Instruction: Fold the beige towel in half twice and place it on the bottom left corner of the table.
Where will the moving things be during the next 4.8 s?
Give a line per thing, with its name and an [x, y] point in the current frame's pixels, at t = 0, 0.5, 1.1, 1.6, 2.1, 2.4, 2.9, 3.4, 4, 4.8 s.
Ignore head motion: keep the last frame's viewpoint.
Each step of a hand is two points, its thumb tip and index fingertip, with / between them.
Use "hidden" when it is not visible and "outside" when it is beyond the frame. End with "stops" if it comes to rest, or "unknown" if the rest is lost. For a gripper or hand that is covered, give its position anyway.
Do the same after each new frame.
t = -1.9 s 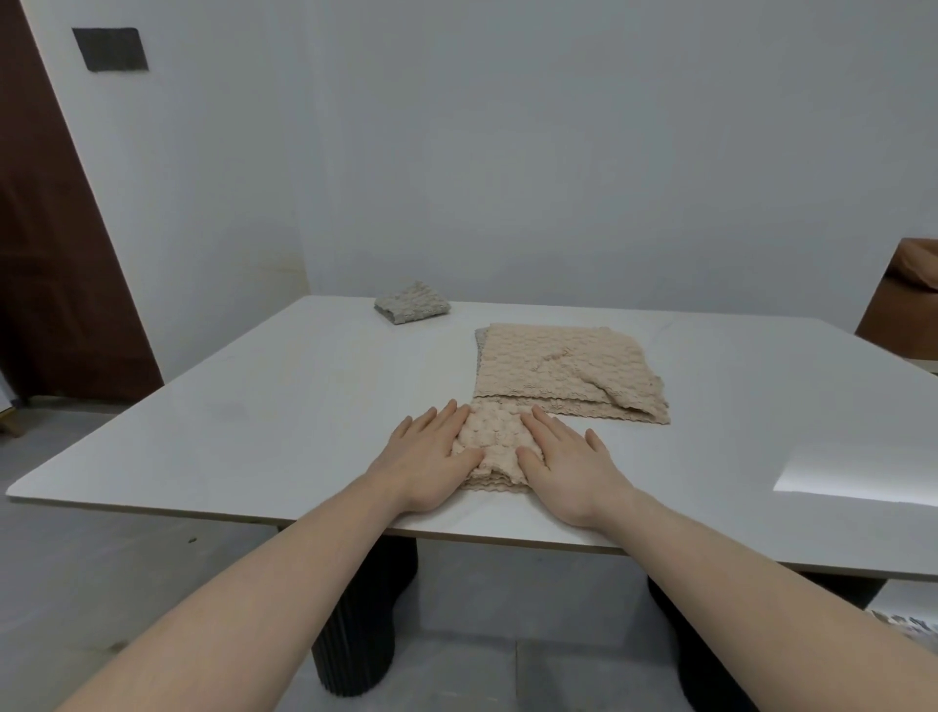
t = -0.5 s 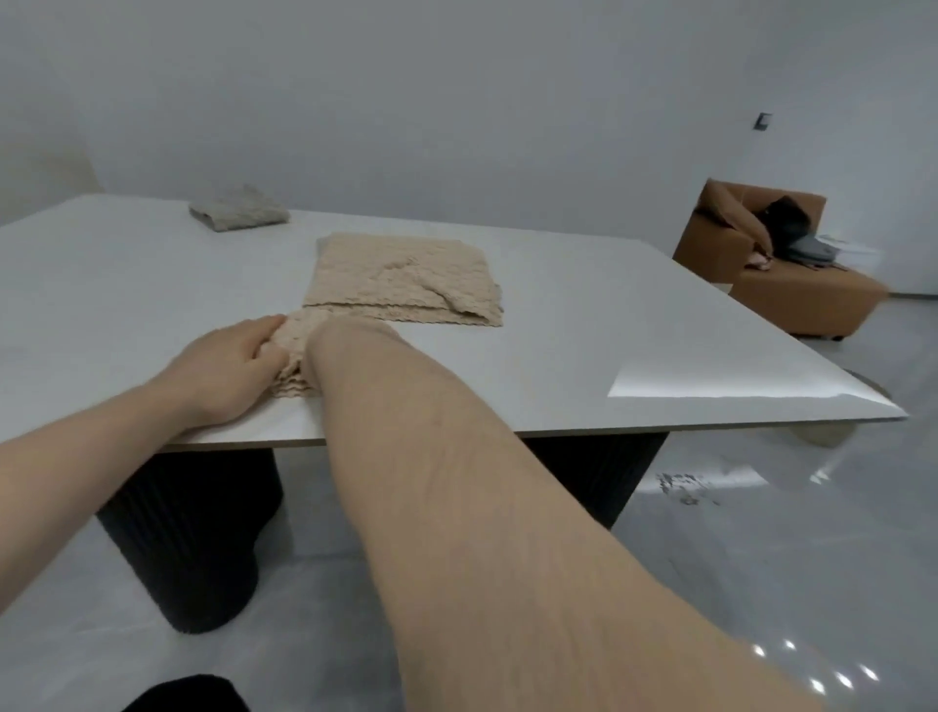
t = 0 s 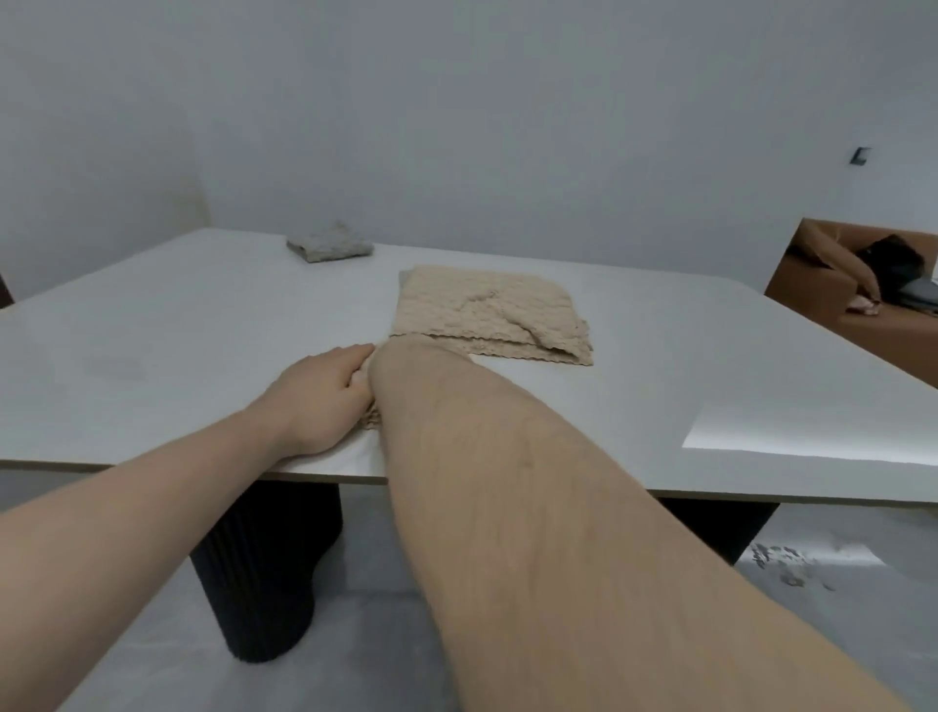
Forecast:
beige textured towel: [368, 385] [393, 381] [373, 366] [374, 385] [380, 380] [357, 301] [191, 208] [151, 188] [121, 209] [113, 274]
left hand: [372, 379]/[379, 345] [371, 364]/[351, 359] [356, 376]/[347, 332] [342, 358]/[325, 316] [343, 334]/[326, 303] [285, 218]/[259, 201] [106, 123]/[81, 122] [65, 117]/[49, 107] [72, 147]/[50, 143] [77, 231]/[81, 232]

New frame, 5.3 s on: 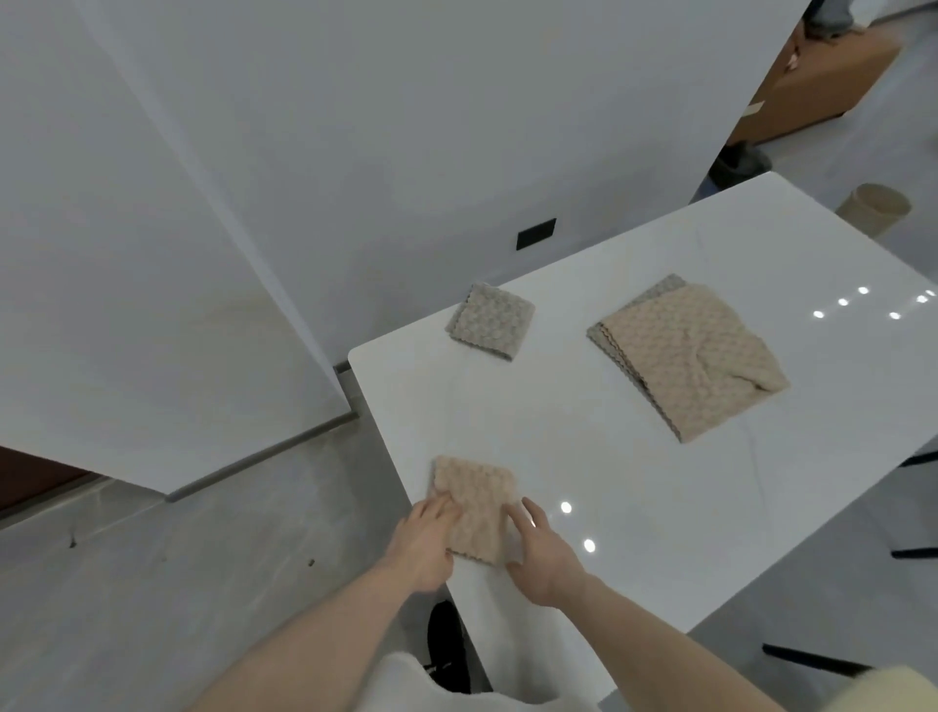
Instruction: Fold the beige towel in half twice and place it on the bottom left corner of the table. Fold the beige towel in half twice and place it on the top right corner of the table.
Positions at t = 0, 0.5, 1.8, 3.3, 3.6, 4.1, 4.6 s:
left hand: [442, 550]/[458, 503] [475, 390]/[482, 353] [513, 389]/[517, 352] [689, 529]/[640, 492] [729, 534]/[679, 491] [778, 513]/[724, 470] [777, 444]/[745, 415]
right hand: [516, 563]/[509, 506] [561, 458]/[570, 414] [609, 434]/[620, 396] [796, 491]/[760, 442] [824, 508]/[787, 458] [861, 475]/[823, 427] [832, 404]/[800, 371]

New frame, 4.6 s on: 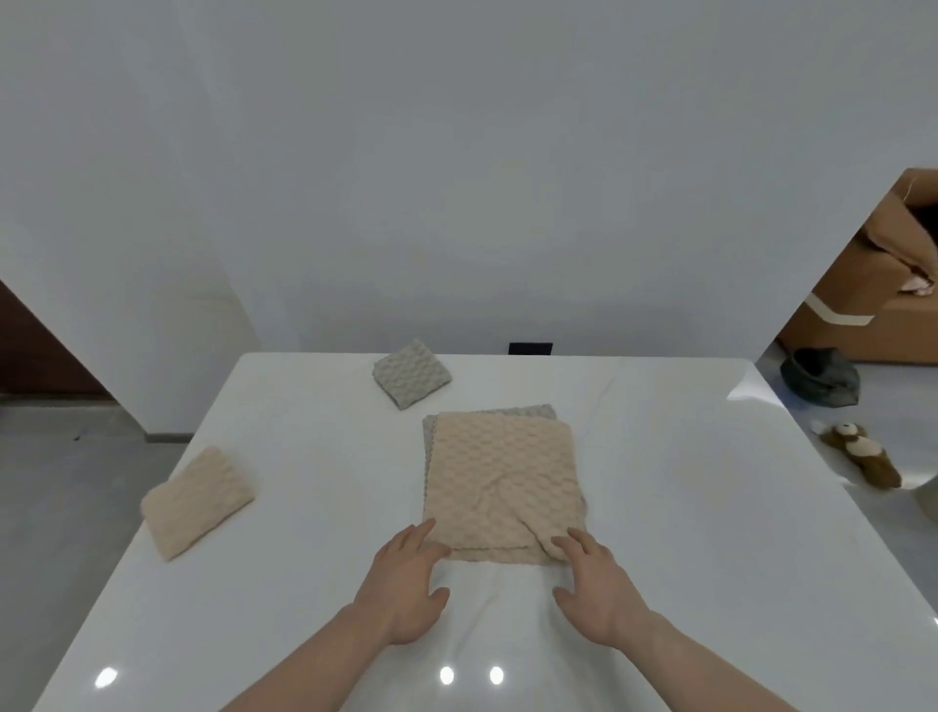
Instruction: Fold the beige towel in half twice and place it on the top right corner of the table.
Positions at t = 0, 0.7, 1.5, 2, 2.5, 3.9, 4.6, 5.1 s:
beige textured towel: [503, 482] [502, 483] [502, 485] [505, 504] [505, 563] [504, 577] [505, 598] [503, 598]
left hand: [448, 584]/[452, 542] [445, 587]/[445, 553] [438, 589]/[442, 538] [430, 610]/[433, 562] [419, 661]/[420, 652] [428, 595]/[433, 593] [422, 670]/[426, 669] [414, 662]/[428, 659]
right hand: [558, 586]/[556, 535] [544, 553]/[545, 539] [566, 552]/[554, 553] [578, 584]/[567, 588] [609, 640]/[597, 639] [601, 594]/[582, 588] [589, 684]/[577, 687] [589, 704]/[582, 709]

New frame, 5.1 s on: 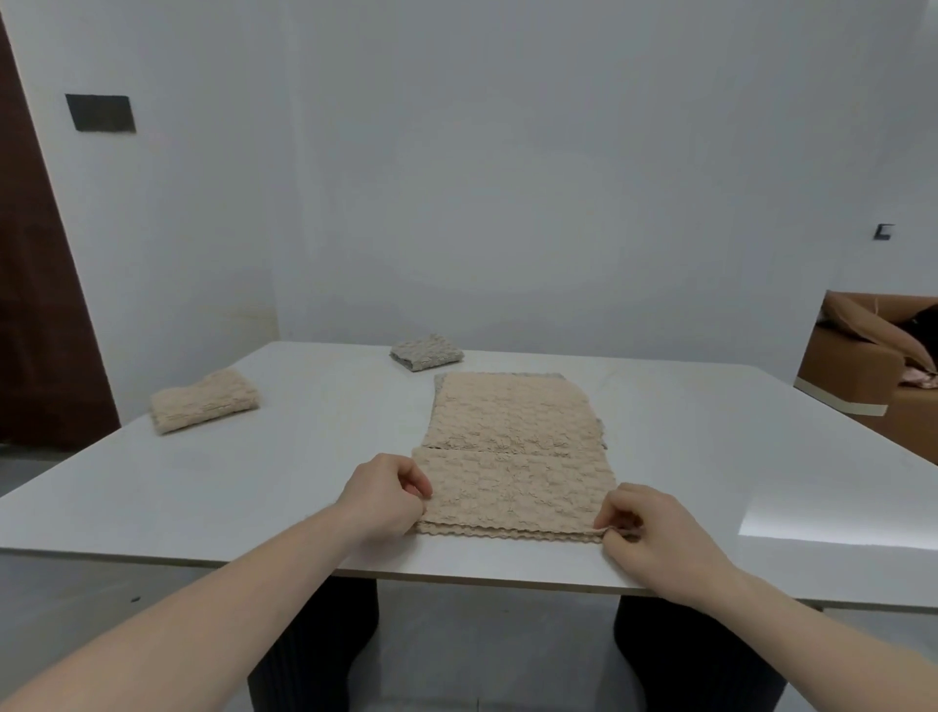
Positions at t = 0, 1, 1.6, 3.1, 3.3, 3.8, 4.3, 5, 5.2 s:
beige textured towel: [513, 492] [538, 494] [536, 495] [466, 488] [452, 493] [456, 489] stops
left hand: [409, 505]/[426, 499] [534, 482]/[530, 450] [549, 505]/[522, 455] [421, 466]/[422, 450] [424, 459]/[428, 474] [427, 467]/[414, 486] [436, 485]/[443, 442] [446, 495]/[442, 447] [435, 484]/[435, 444]
right hand: [617, 542]/[608, 542] [587, 492]/[585, 467] [582, 475]/[598, 454] [489, 431]/[501, 406] [450, 448]/[462, 422] [491, 477]/[486, 456] [491, 478]/[486, 454] [484, 492]/[492, 448] [487, 494]/[494, 449]

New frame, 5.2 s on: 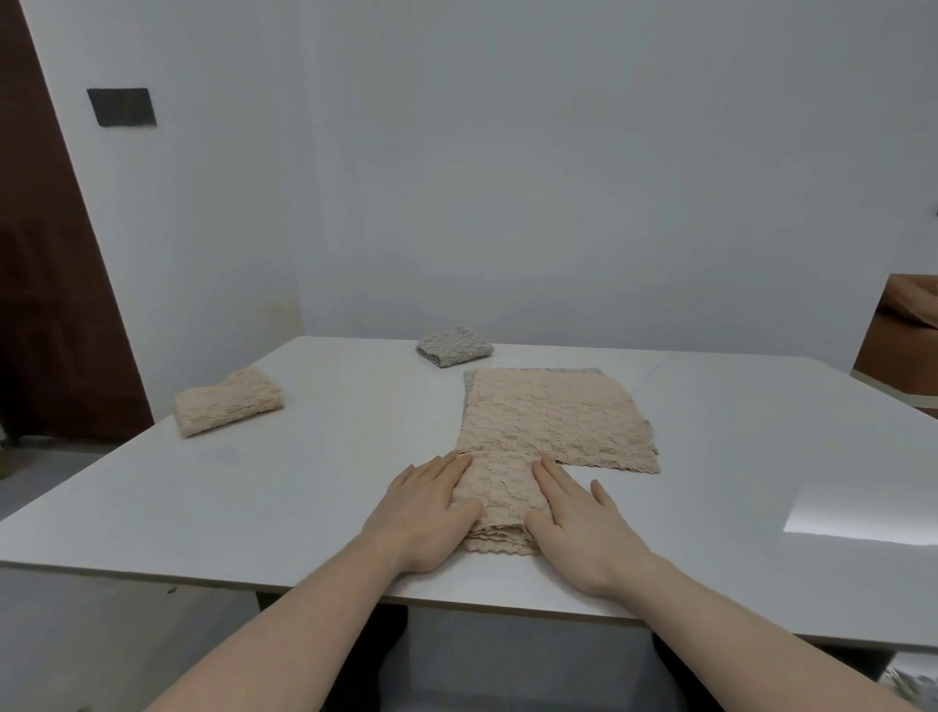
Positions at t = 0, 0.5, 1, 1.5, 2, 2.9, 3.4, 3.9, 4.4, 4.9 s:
beige textured towel: [503, 499] [499, 500] [506, 500] [508, 482] [534, 452] [855, 296] [872, 303] [930, 312] outside outside
left hand: [473, 497]/[470, 449] [453, 489]/[461, 451] [466, 482]/[456, 466] [474, 483]/[463, 474] [469, 484]/[475, 451] [818, 311]/[821, 283] [840, 330]/[828, 301] [914, 344]/[889, 317] outside outside
right hand: [530, 507]/[536, 456] [534, 504]/[550, 462] [542, 490]/[554, 459] [527, 525]/[551, 439] [572, 471]/[601, 436] [899, 321]/[892, 301] outside/[920, 306] outside outside outside

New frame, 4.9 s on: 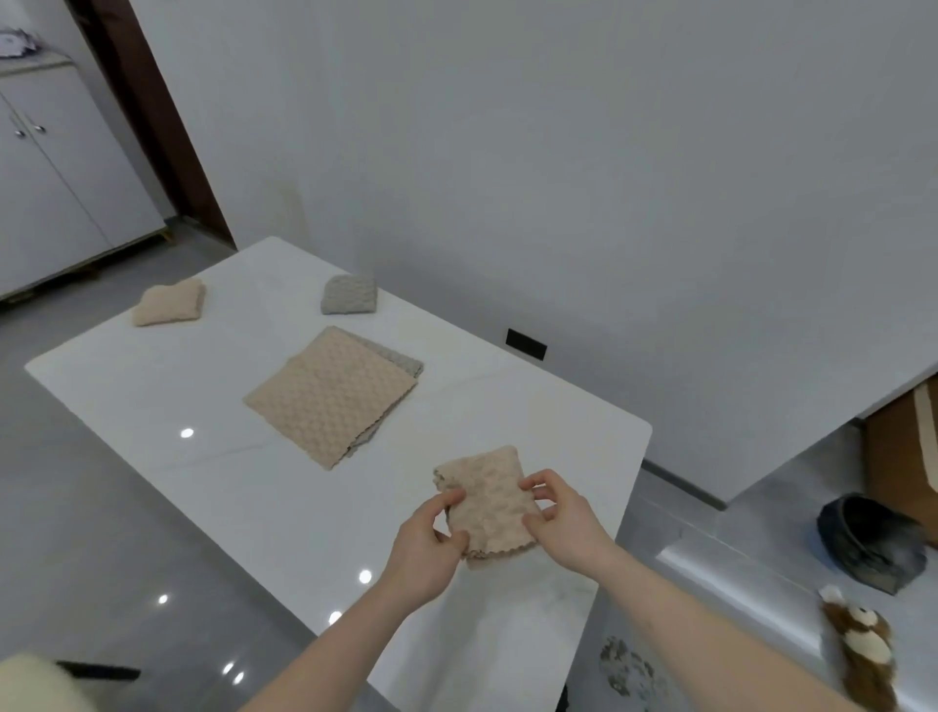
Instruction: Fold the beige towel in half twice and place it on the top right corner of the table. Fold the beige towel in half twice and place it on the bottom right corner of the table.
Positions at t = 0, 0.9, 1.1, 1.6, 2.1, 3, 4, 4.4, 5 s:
beige textured towel: [488, 502] [517, 384] [510, 372] [502, 374] stops
left hand: [459, 532]/[463, 493] [512, 401]/[504, 382] [504, 384]/[497, 368] [492, 414]/[488, 395] [445, 481]/[443, 452] [370, 552]/[373, 504] [200, 555]/[229, 498] [193, 468]/[224, 426] [179, 413]/[215, 386]
right hand: [533, 515]/[522, 492] [549, 384]/[538, 370] [538, 375]/[528, 358] [528, 402]/[520, 374] [527, 457]/[522, 419] [524, 550]/[522, 498] [378, 622]/[413, 565] [330, 539]/[372, 496] [248, 470]/[297, 444]

